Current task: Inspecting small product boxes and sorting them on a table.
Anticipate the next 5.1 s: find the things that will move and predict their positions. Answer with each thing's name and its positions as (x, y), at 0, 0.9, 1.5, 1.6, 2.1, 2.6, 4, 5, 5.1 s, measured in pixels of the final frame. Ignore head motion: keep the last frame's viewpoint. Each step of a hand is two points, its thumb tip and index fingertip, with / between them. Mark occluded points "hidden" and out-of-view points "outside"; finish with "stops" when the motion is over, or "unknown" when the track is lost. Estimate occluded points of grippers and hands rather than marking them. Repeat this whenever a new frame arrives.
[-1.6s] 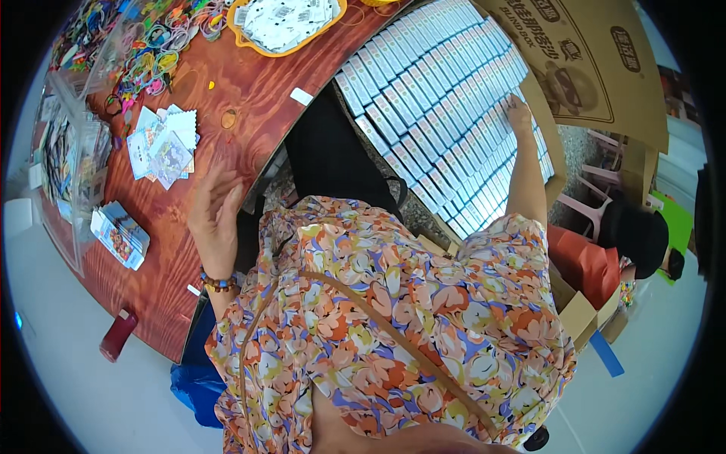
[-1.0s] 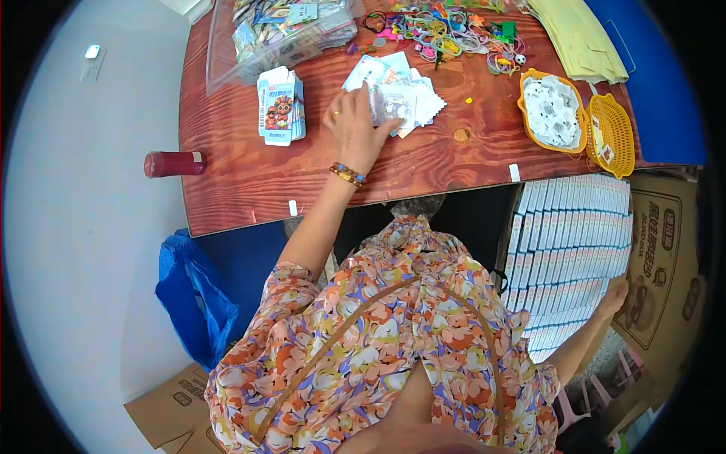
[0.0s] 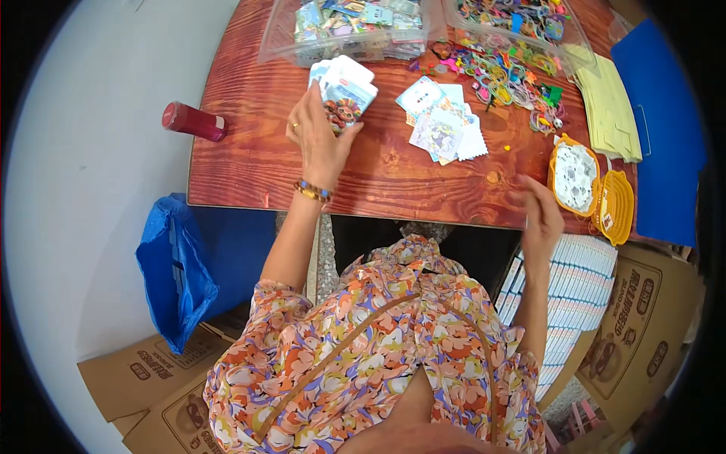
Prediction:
blue cartoon product box: (345, 100) (443, 162) (444, 193) (443, 197) (448, 203) (453, 209) (459, 206) (416, 161) (424, 162)
flat blue cartoon product box: (326, 77) (375, 144) stops
purple illustrated card in clear sleeve: (438, 132) (438, 132) (438, 132) (438, 132) (438, 132) (438, 132) (438, 132) (477, 140) (472, 153)
left hand: (358, 130)/(312, 86) (446, 188)/(425, 144) (439, 195)/(439, 155) (441, 196)/(440, 159) (444, 202)/(444, 168) (449, 207)/(445, 165) (450, 203)/(447, 169) (426, 193)/(400, 137) (431, 192)/(411, 136)
right hand: (528, 193)/(524, 174) (463, 179)/(477, 156) (471, 175)/(466, 169) (470, 175)/(465, 169) (483, 166)/(473, 164) (478, 183)/(468, 171) (488, 192)/(481, 182) (499, 138)/(499, 130) (504, 144)/(502, 135)

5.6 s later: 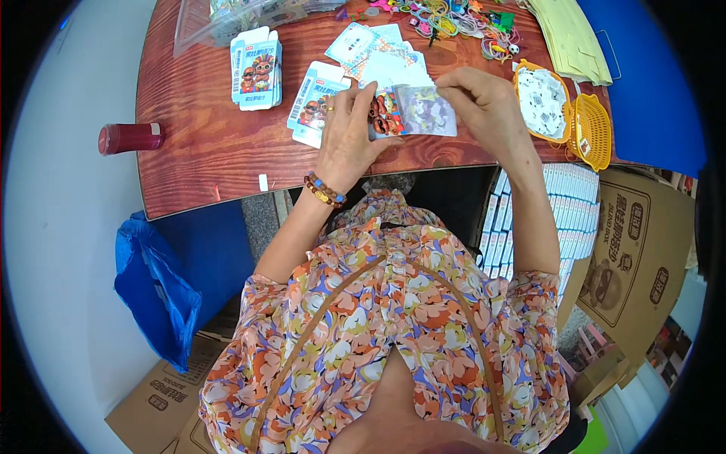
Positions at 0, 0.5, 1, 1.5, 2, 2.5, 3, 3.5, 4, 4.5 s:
blue cartoon product box: (386, 113) (395, 107) (433, 123) (460, 114) (482, 112) (480, 111) (487, 108) (472, 105) (468, 102) (446, 96)
small white packet: hidden hidden hidden (555, 117) (547, 115) (530, 89) (508, 101) hidden hidden hidden
small square picture packet: hidden hidden hidden hidden hidden hidden hidden (574, 126) (582, 108) hidden
left hand: (395, 139)/(373, 84) (399, 136)/(378, 82) (433, 155)/(416, 96) (456, 149)/(444, 87) (476, 142)/(469, 83) (471, 142)/(468, 83) (476, 137)/(473, 83) (468, 136)/(458, 79) (461, 132)/(449, 77) (447, 125)/(431, 72)
right hand: (443, 89)/(440, 82) (433, 113)/(424, 87) (537, 103)/(541, 90) (556, 100)/(549, 99) (547, 96)/(543, 95) (534, 91)/(536, 93) (514, 105)/(509, 97) (578, 116)/(580, 116) (577, 109)/(578, 102) (471, 86)/(467, 66)

